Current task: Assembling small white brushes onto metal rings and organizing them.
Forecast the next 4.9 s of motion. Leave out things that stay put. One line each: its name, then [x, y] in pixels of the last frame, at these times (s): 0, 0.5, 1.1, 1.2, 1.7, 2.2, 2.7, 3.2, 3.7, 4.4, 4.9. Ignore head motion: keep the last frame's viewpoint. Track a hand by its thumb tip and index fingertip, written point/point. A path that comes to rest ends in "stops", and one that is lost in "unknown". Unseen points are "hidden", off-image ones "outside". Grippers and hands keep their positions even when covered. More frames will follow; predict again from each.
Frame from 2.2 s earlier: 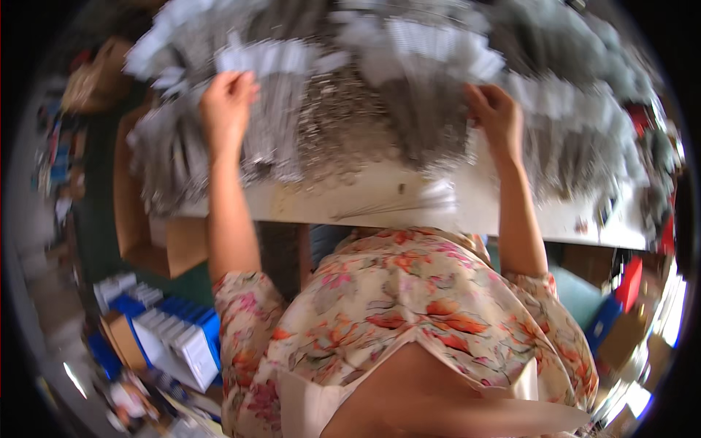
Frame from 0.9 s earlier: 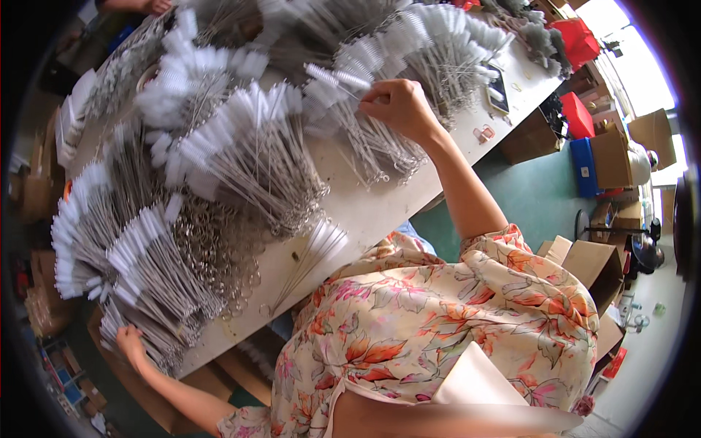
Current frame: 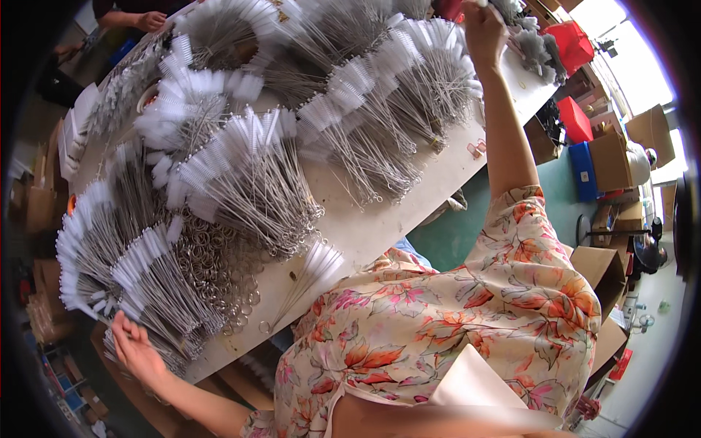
set of white brushes on a metal ring: [307, 281] [307, 281] [307, 281] [307, 281] [297, 290] [288, 299] [245, 299] [228, 296] [231, 304] [224, 304] [213, 328]
small bunch of white wire brushes: [478, 5] [175, 231] [209, 243] [222, 279] [300, 290] [334, 257] [255, 301] [206, 310] [216, 320] [214, 324] [208, 354]
left hand: [114, 324]/[120, 308] [213, 224]/[201, 212] [195, 306]/[105, 256] [280, 328]/[175, 214] [290, 309]/[276, 289] [260, 317]/[259, 321] [222, 316]/[221, 306] [204, 317]/[176, 301] [187, 318]/[174, 287] [178, 319]/[179, 304] [171, 348]/[172, 328]
right hand: [464, 4]/[468, 6] [203, 260]/[182, 234] [226, 242]/[225, 255] [225, 279]/[221, 283] [303, 289]/[306, 287] [297, 296]/[291, 294] [258, 301]/[256, 300] [207, 305]/[208, 307] [210, 314]/[205, 302] [209, 312]/[204, 303] [213, 342]/[205, 332]

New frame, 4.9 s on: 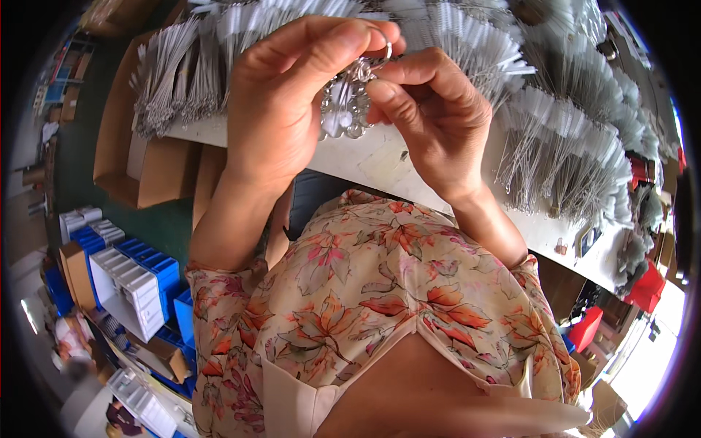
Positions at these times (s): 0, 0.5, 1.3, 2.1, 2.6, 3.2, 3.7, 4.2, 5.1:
set of white brushes on a metal ring: [348, 96] [234, 205] [251, 203] hidden hidden hidden hidden hidden hidden
small bunch of white wire brushes: [348, 96] [237, 203] [251, 202] hidden hidden hidden hidden hidden hidden
bunch of long white wire brushes: hidden hidden hidden hidden hidden [544, 19] [527, 40] [529, 42] [603, 109]
few thin white wire brushes: hidden hidden hidden hidden hidden hidden outside outside [256, 44]
left hand: [337, 38]/[372, 33] [251, 157]/[251, 162] [284, 205]/[284, 201] outside outside outside outside outside [246, 73]/[265, 72]
right hand: [370, 97]/[376, 81] [372, 132]/[367, 122] [358, 148]/[353, 138] [534, 94]/[532, 89] [494, 17]/[491, 25] [572, 5]/[565, 8] [531, 56]/[535, 55] [532, 57]/[535, 58] [606, 130]/[604, 116]

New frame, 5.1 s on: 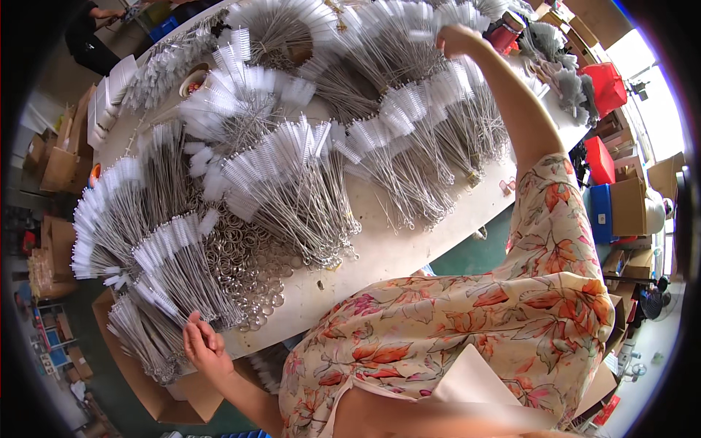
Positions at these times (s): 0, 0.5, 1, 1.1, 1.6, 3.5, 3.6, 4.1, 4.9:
bunch of long white wire brushes: [427, 37] [420, 14] [398, 18] [392, 23] [358, 11] [390, 240] [287, 259] [313, 254] [242, 312]
few thin white wire brushes: [173, 303] [180, 320] [184, 329] [188, 327] [181, 302] hidden hidden hidden hidden
metal ring: hidden hidden hidden hidden hidden [205, 262] [203, 266] [233, 289] [227, 318]
left hand: [187, 326]/[195, 314] [199, 335]/[205, 323] [201, 341]/[207, 329] [205, 341]/[211, 328] [198, 314]/[210, 301] [219, 247]/[211, 251] [220, 254]/[213, 260] [218, 303]/[215, 287] [221, 327]/[197, 322]
right hand: [447, 50]/[435, 40] [431, 24]/[426, 20] [401, 19]/[408, 17] [396, 26]/[403, 21] outside [324, 271]/[324, 268] [283, 269]/[279, 267] [253, 308]/[247, 305] [224, 325]/[224, 319]

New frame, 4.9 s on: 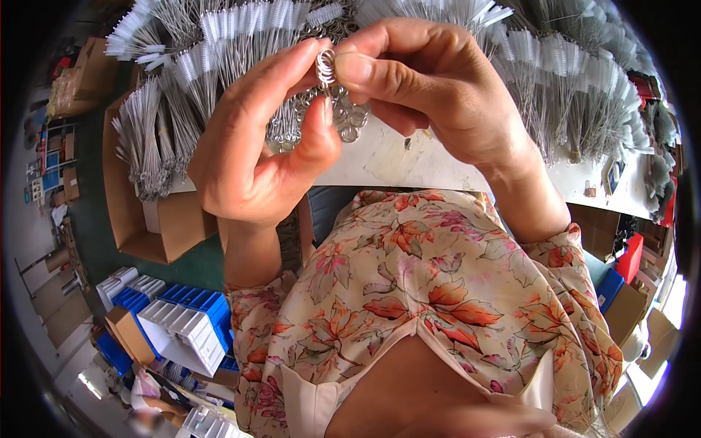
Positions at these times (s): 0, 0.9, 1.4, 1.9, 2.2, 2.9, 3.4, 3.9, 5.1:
bunch of long white wire brushes: [356, 88] [354, 106] [354, 113] [364, 118] [364, 117] [434, 160] [409, 168] stops
metal ring: [326, 83] [333, 102] [332, 102] [326, 102] [331, 104] [333, 150] [335, 173] stops
small bunch of white wire brushes: hidden hidden hidden hidden hidden hidden hidden [567, 48] [637, 101]
left hand: [316, 84]/[296, 44] [324, 109]/[314, 75] [321, 104]/[314, 76] [314, 108]/[313, 74] [320, 110]/[320, 79] [162, 100]/[164, 107] [157, 115]/[160, 119] [160, 123]/[162, 127] [190, 51]/[193, 42]
right hand: [344, 68]/[332, 74] [349, 93]/[345, 107] [342, 84]/[336, 89] [358, 91]/[348, 86] [356, 93]/[347, 83] [365, 174]/[349, 168] [496, 77]/[495, 72] [559, 57]/[553, 61] [631, 109]/[624, 99]

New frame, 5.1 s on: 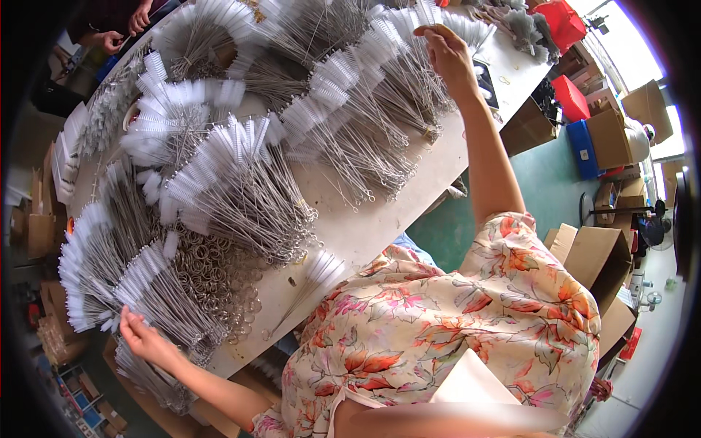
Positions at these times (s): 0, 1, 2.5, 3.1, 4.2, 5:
bunch of long white wire brushes: [309, 287] [309, 287] [307, 287] [237, 323] [211, 345] [212, 335]
metal ring: [267, 334] [267, 334] [266, 328] [224, 338] [177, 352] [172, 345]
small bunch of white wire brushes: [427, 20] [155, 350] [387, 228] [280, 293] [214, 326] [219, 322]
left hand: [129, 314]/[125, 305] [177, 297]/[167, 289] [265, 330]/[260, 329] [220, 340]/[219, 331] [185, 348]/[153, 350] [167, 341]/[164, 330]
right hand: [428, 36]/[417, 34] [197, 291]/[180, 269] [342, 256]/[338, 252] [255, 331]/[249, 328] [174, 348]/[182, 345] [186, 342]/[190, 335]

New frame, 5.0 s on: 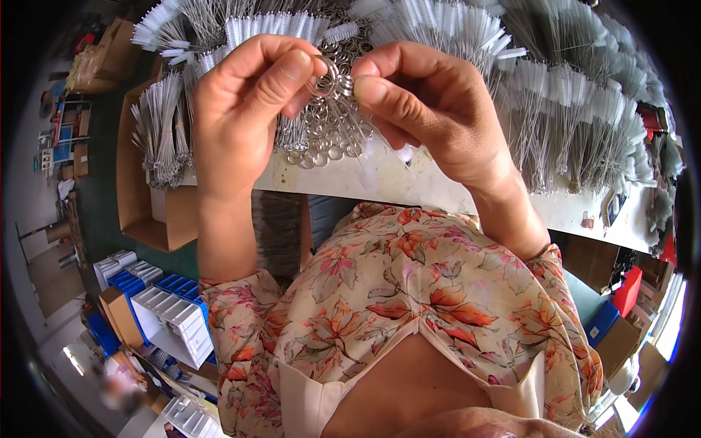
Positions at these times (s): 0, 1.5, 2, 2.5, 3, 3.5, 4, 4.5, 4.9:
bunch of long white wire brushes: [361, 123] [258, 229] [277, 247] hidden hidden hidden hidden hidden hidden
small bunch of white wire brushes: [361, 123] [259, 228] [277, 247] hidden hidden hidden hidden hidden hidden
few thin white wire brushes: hidden hidden hidden hidden hidden outside outside outside [220, 11]
left hand: [314, 69]/[325, 57] [289, 201]/[288, 200] [304, 260]/[302, 258] [219, 120]/[231, 108] outside outside outside outside [231, 46]/[245, 36]
right hand: [367, 87]/[358, 93] [352, 175]/[343, 169] [343, 177]/[336, 170] [414, 127]/[406, 118] [538, 52]/[532, 47] outside unknown

